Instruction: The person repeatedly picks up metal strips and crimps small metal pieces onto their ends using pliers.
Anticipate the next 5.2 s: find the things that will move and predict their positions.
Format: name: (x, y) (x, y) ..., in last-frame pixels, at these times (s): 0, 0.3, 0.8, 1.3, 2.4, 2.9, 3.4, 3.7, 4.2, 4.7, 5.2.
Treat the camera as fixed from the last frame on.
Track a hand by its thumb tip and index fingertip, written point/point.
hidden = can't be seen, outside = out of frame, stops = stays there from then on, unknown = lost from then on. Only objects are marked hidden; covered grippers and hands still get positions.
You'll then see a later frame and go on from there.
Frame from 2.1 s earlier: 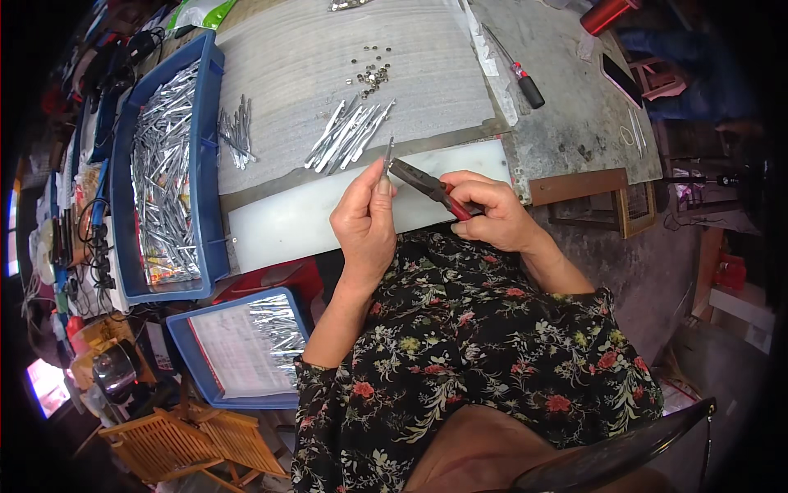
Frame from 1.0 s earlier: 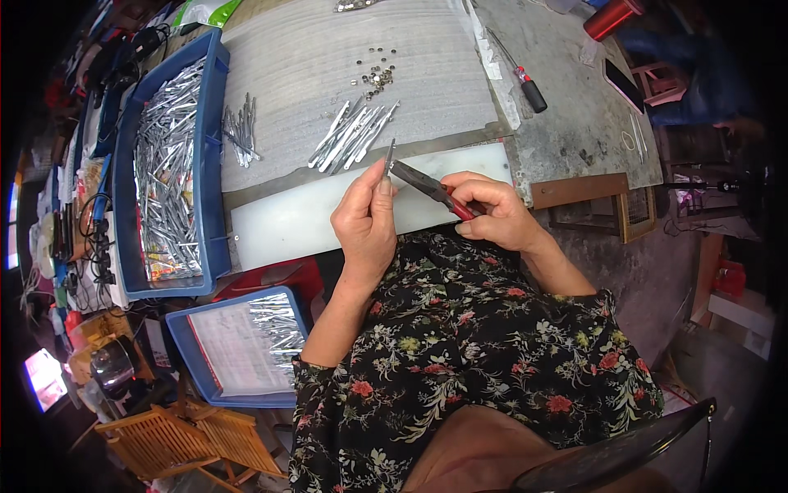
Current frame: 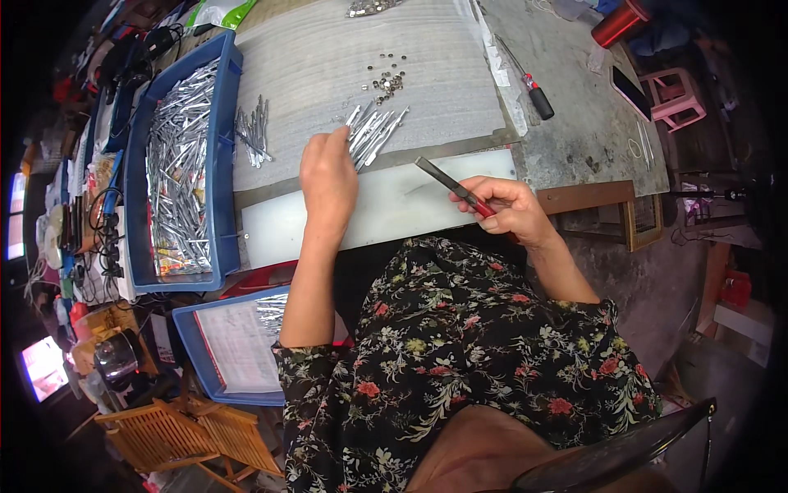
silver metal strip: hidden hidden hidden hidden (252, 137) (252, 130) (300, 139) (343, 150) (388, 165) (399, 173) (397, 172)
left hand: (342, 145)/(344, 129) (355, 139)/(355, 130) (254, 140)/(245, 146) (252, 135)/(243, 139) (254, 140)/(245, 143) (263, 138)/(258, 140) (297, 150)/(297, 132) (342, 162)/(356, 155) (387, 180)/(388, 160) (401, 184)/(398, 167) (399, 183)/(397, 166)
right hand: (488, 226)/(474, 210) (491, 227)/(472, 208) (494, 224)/(475, 209) (497, 224)/(476, 206) (494, 222)/(474, 206) (492, 224)/(475, 208) (490, 226)/(471, 207) (485, 230)/(470, 210) (476, 236)/(470, 214) stops

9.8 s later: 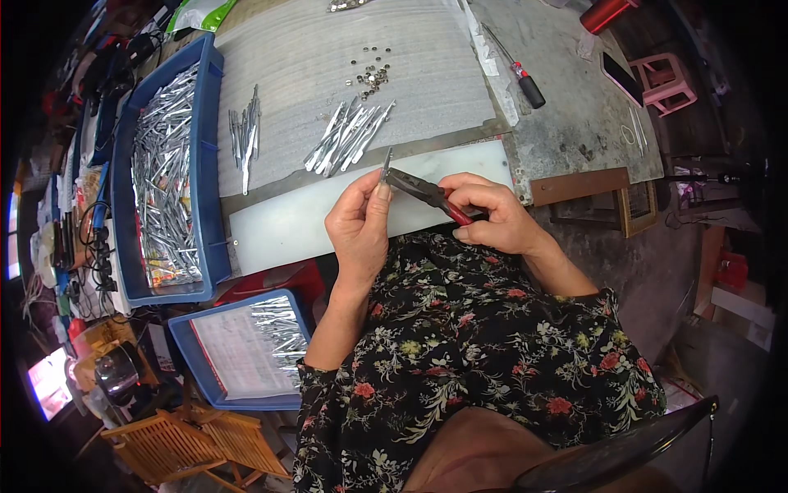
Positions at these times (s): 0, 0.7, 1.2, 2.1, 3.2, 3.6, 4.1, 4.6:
red-handled pliers: (440, 198) (442, 200) (440, 198) (450, 190) (452, 187) (451, 191) (444, 194) (443, 198)
silver metal strip: (384, 176) (387, 175) (383, 176) (330, 149) hidden hidden hidden hidden
silver metal strip: hidden hidden hidden hidden (240, 149) (300, 145) (376, 170) (387, 175)
left hand: (388, 186)/(386, 170) (386, 188)/(380, 170) (386, 186)/(384, 170) (339, 166)/(335, 149) (247, 148)/(243, 150) (297, 148)/(302, 152) (374, 181)/(376, 162) (387, 187)/(388, 171)
right hand: (461, 237)/(456, 216) (468, 234)/(457, 220) (462, 236)/(456, 215) (472, 227)/(458, 207) (480, 222)/(464, 203) (476, 227)/(463, 206) (466, 236)/(458, 213) (465, 239)/(460, 218)

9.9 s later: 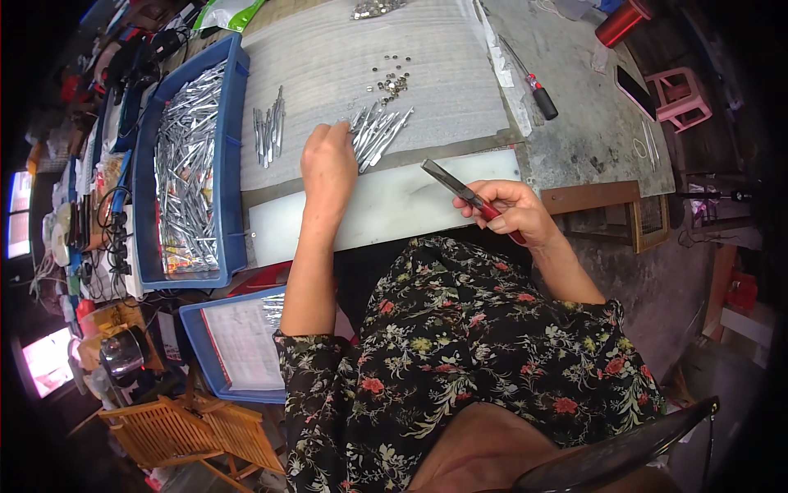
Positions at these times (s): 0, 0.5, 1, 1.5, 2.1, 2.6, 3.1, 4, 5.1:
silver metal strip: hidden hidden (269, 129) (319, 132) (391, 166) (402, 173) stops
left hand: (345, 136)/(347, 128) (348, 132)/(349, 125) (282, 127)/(276, 129) (319, 146)/(321, 135) (391, 179)/(391, 162) (401, 185)/(398, 167) stops
right hand: (496, 227)/(476, 212) (499, 227)/(476, 210) (499, 226)/(478, 211) (497, 229)/(474, 212) (478, 240)/(472, 217) stops

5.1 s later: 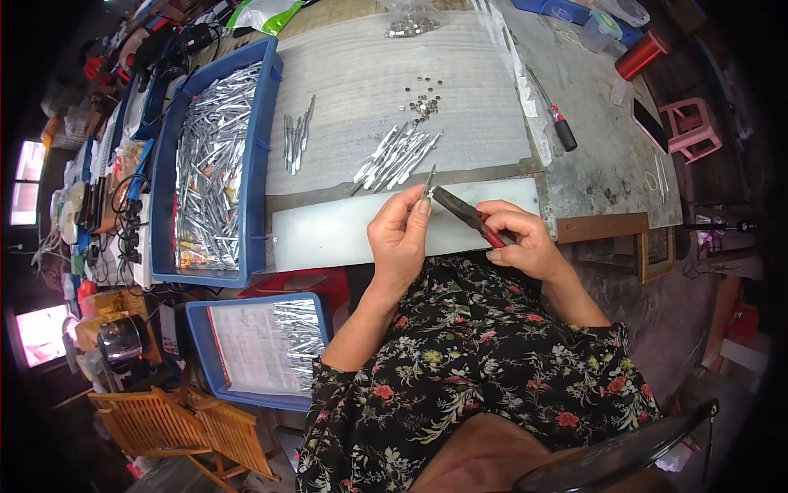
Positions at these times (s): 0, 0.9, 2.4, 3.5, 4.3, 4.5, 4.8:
red-handled pliers: (477, 221) (474, 222) (480, 224) (491, 213) stops
silver metal strip: (427, 192) (425, 195) (432, 194) (372, 141) (366, 151) stops
left hand: (425, 202)/(425, 185) (425, 207)/(426, 192) (429, 207)/(428, 190) (368, 141)/(367, 140) (301, 133)/(298, 133) stops
right hand: (494, 257)/(490, 237) (490, 258)/(488, 240) (497, 258)/(491, 245) (510, 249)/(500, 232) stops

